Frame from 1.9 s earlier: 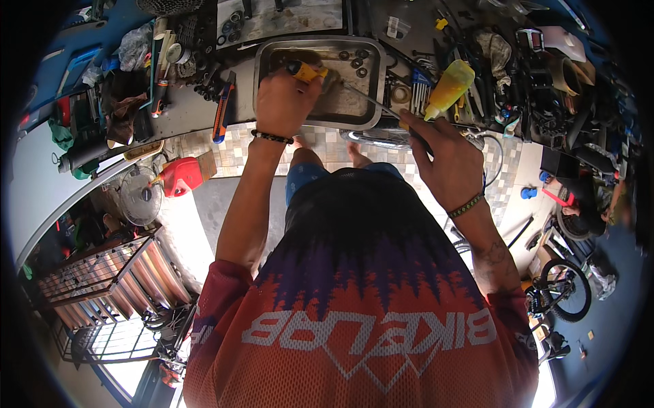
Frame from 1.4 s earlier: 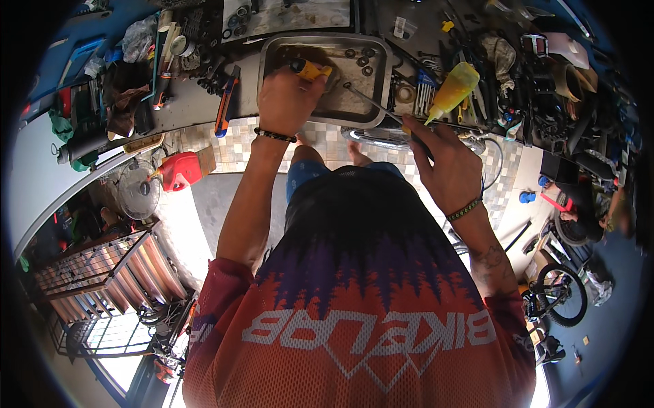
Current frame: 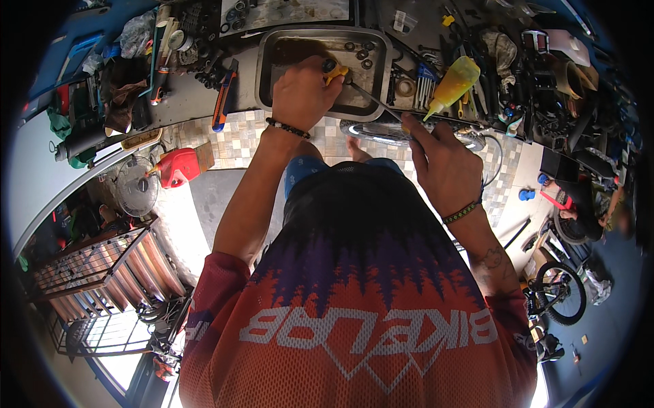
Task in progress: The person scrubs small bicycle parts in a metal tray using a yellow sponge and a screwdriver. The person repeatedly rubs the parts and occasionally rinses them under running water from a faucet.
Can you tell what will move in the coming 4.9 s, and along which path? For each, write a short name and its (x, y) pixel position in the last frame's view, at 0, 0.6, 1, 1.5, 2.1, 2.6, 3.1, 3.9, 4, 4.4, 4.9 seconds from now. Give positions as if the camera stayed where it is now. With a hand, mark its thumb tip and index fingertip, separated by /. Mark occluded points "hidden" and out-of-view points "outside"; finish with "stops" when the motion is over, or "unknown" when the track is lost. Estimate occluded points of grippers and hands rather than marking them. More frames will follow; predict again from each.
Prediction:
yellow brush with black handle tip: (335, 70) (337, 74) (326, 72) (325, 72) (331, 81) (324, 78) (319, 77) (327, 81) (317, 72) (318, 76) (312, 73)
black-handled screwdriver: (395, 115) (391, 116) (389, 115) (388, 114) (389, 114) (387, 117) (390, 114) (386, 105) (385, 106) (387, 103) (388, 108)
left hand: (337, 80)/(332, 74) (346, 81)/(335, 73) (339, 78)/(324, 83) (336, 79)/(324, 79) (339, 84)/(336, 73) (339, 79)/(336, 71) (329, 83)/(327, 74) (336, 84)/(334, 73) (321, 77)/(317, 67) (330, 80)/(324, 73) (321, 81)/(317, 72)
right hand: (416, 143)/(406, 116) (396, 148)/(403, 119) (408, 151)/(400, 118) (404, 146)/(398, 117) (399, 144)/(397, 117) (394, 145)/(394, 120) (397, 143)/(397, 118) (385, 137)/(390, 106) (385, 138)/(390, 106) (391, 132)/(392, 104) (409, 138)/(397, 109)

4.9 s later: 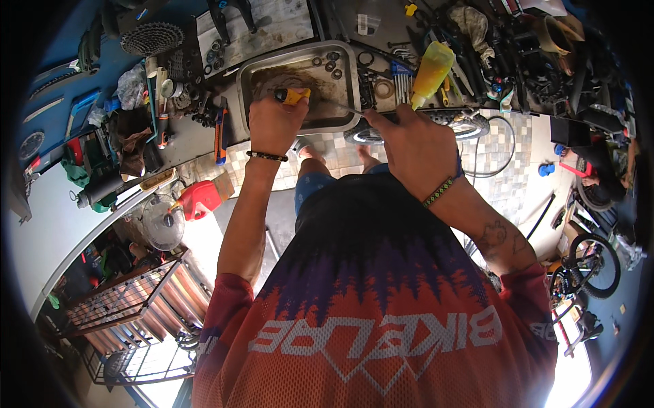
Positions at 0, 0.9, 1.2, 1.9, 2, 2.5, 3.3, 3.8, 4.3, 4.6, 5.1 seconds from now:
yellow brush with black handle tip: (293, 96) (287, 89) (292, 85) (305, 90) (304, 91) (301, 91) (299, 91) (307, 96) (303, 96) stops
black-handled screwdriver: (366, 114) (379, 96) (376, 107) (378, 112) (378, 113) (373, 114) (369, 120) (374, 120) (376, 114) (367, 117) (368, 112)
small dark ring bearing: (337, 73) (338, 73) (335, 80) (329, 92) (329, 93) (328, 93) (322, 99) (324, 98) (327, 96) hidden hidden
left hand: (303, 101)/(298, 93) (299, 90)/(293, 91) (303, 89)/(295, 87) (315, 95)/(308, 89) (313, 94)/(307, 90) (311, 96)/(304, 90) (307, 97)/(300, 92) (317, 104)/(309, 93) stops
right hand: (393, 139)/(374, 113) (396, 120)/(384, 95) (394, 127)/(381, 105) (395, 135)/(381, 112) (396, 134)/(382, 113) (391, 136)/(377, 115) (386, 140)/(371, 119) (391, 140)/(376, 119) (386, 151)/(384, 114) (385, 136)/(370, 117) (388, 134)/(371, 112)

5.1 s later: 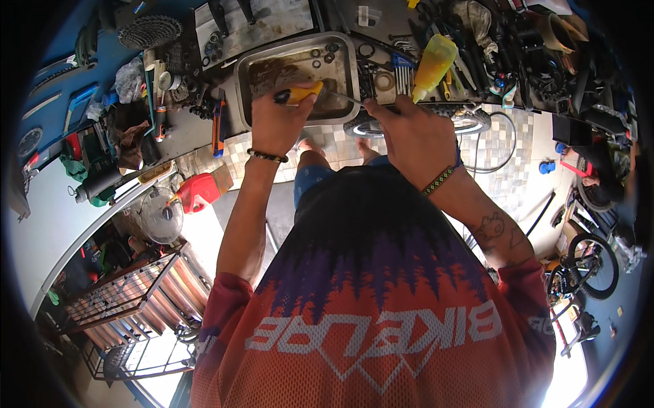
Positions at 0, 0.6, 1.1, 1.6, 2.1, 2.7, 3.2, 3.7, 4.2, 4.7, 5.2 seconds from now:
yellow brush with black handle tip: (301, 93) (300, 89) (303, 90) (302, 90) (296, 88) (301, 86) (292, 87) (277, 89) (290, 92) (297, 97) (299, 83)
left hand: (312, 94)/(310, 87) (309, 93)/(305, 83) (312, 92)/(308, 81) (311, 91)/(309, 80) (309, 94)/(307, 87) (312, 88)/(307, 81) (305, 90)/(301, 83) (290, 88)/(291, 82) (302, 95)/(300, 83) (308, 100)/(303, 90) (309, 90)/(306, 79)

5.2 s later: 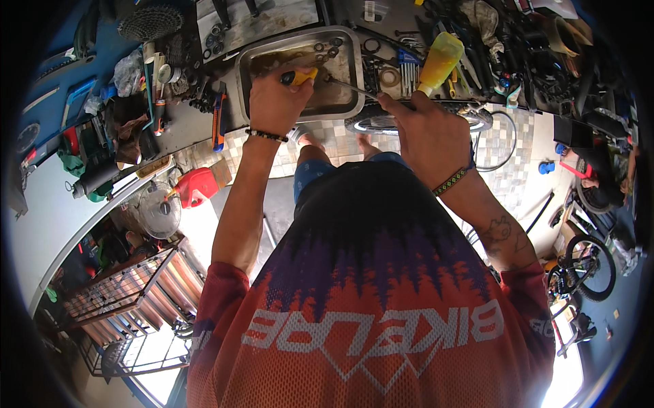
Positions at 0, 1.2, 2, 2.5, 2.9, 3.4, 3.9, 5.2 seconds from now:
yellow brush with black handle tip: (301, 76) (292, 83) (278, 63) (305, 85) (301, 82) (294, 92) (299, 81) (304, 79)
black-handled screwdriver: (379, 97) (388, 109) (387, 112) (380, 111) (381, 112) (379, 101) (378, 107) (374, 98)
small dark ring bearing: (327, 78) (331, 87) (334, 92) (325, 89) (326, 89) (326, 80) (323, 88) hidden
left hand: (312, 84)/(310, 72) (295, 85)/(291, 73) (288, 70)/(281, 65) (315, 91)/(311, 81) (313, 88)/(307, 79) (306, 96)/(299, 87) (308, 90)/(306, 81) (310, 84)/(308, 73)
right hand: (396, 135)/(385, 100) (406, 132)/(394, 110) (409, 134)/(395, 112) (389, 142)/(386, 112) (399, 133)/(385, 110) (395, 136)/(384, 105) (399, 126)/(383, 106) (395, 119)/(378, 99)

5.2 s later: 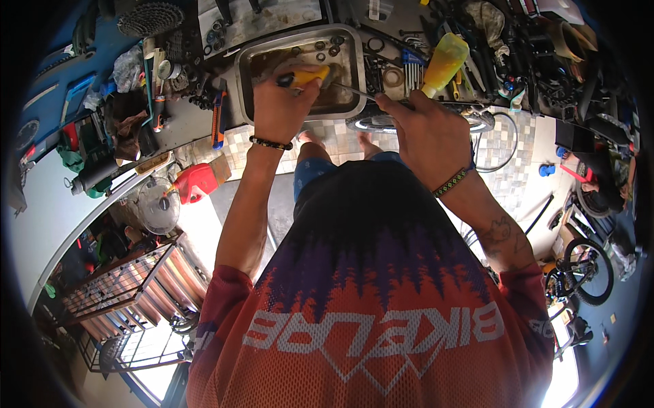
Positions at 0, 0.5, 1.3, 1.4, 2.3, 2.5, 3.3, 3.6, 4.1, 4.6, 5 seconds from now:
yellow brush with black handle tip: (307, 76) (299, 79) (310, 78) (304, 77) (283, 79) (280, 72) (300, 77) (306, 79) (302, 74) (300, 73) (319, 90)
black-handled screwdriver: (378, 98) (382, 100) (391, 105) (392, 106) (378, 97) (364, 96) (372, 99) (369, 100) (371, 93) (380, 98) (394, 94)
small dark ring bearing: hidden hidden (336, 84) (335, 84) (323, 82) (320, 82) (321, 81) (322, 81) (325, 81) (327, 81) (334, 89)
left hand: (312, 82)/(311, 71) (310, 84)/(308, 76) (319, 83)/(315, 73) (316, 83)/(312, 75) (298, 80)/(296, 76) (291, 79)/(286, 71) (309, 87)/(304, 77) (310, 82)/(308, 72) (311, 80)/(310, 74) (309, 76)/(307, 65) (319, 98)/(323, 82)
right hand: (398, 120)/(381, 99) (402, 121)/(386, 100) (400, 137)/(397, 105) (402, 136)/(399, 106) (399, 118)/(382, 97) (385, 117)/(368, 97) (389, 121)/(374, 99) (387, 119)/(371, 99) (392, 114)/(375, 93) (399, 121)/(382, 99) (415, 117)/(401, 94)

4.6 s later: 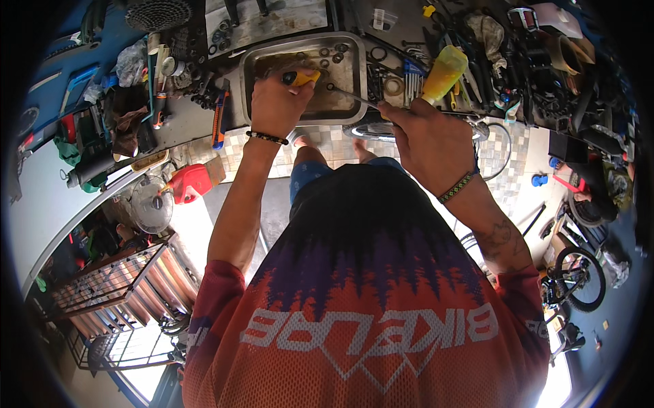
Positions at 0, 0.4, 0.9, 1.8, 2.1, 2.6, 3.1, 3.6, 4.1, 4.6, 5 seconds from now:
yellow brush with black handle tip: (304, 78) (321, 95) (314, 74) (318, 97) (316, 95) (280, 81) (306, 78) (309, 72) (297, 71) (298, 82) (305, 74)
black-handled screwdriver: (381, 106) (395, 102) (394, 94) (402, 96) (397, 94) (371, 76) (371, 103) (372, 104) (373, 102) (373, 94) (372, 99)
small dark ring bearing: (330, 87) (337, 95) (345, 106) stops
small dark ring bearing: (324, 52) (324, 52) (324, 52) (324, 52) (324, 52) (326, 52) (324, 83) (322, 83) (320, 83) (326, 77) hidden
left hand: (312, 82)/(310, 71) (321, 103)/(326, 88) (314, 82)/(316, 69) (319, 102)/(321, 87) (320, 100)/(321, 87) (290, 86)/(285, 77) (310, 85)/(305, 77) (313, 80)/(297, 81) (313, 78)/(296, 85) (309, 88)/(298, 99) (311, 79)/(310, 70)
right hand: (398, 128)/(383, 107) (414, 125)/(401, 103) (416, 117)/(403, 93) (422, 121)/(409, 95) (417, 117)/(404, 92) (383, 100)/(370, 77) (392, 125)/(374, 104) stops

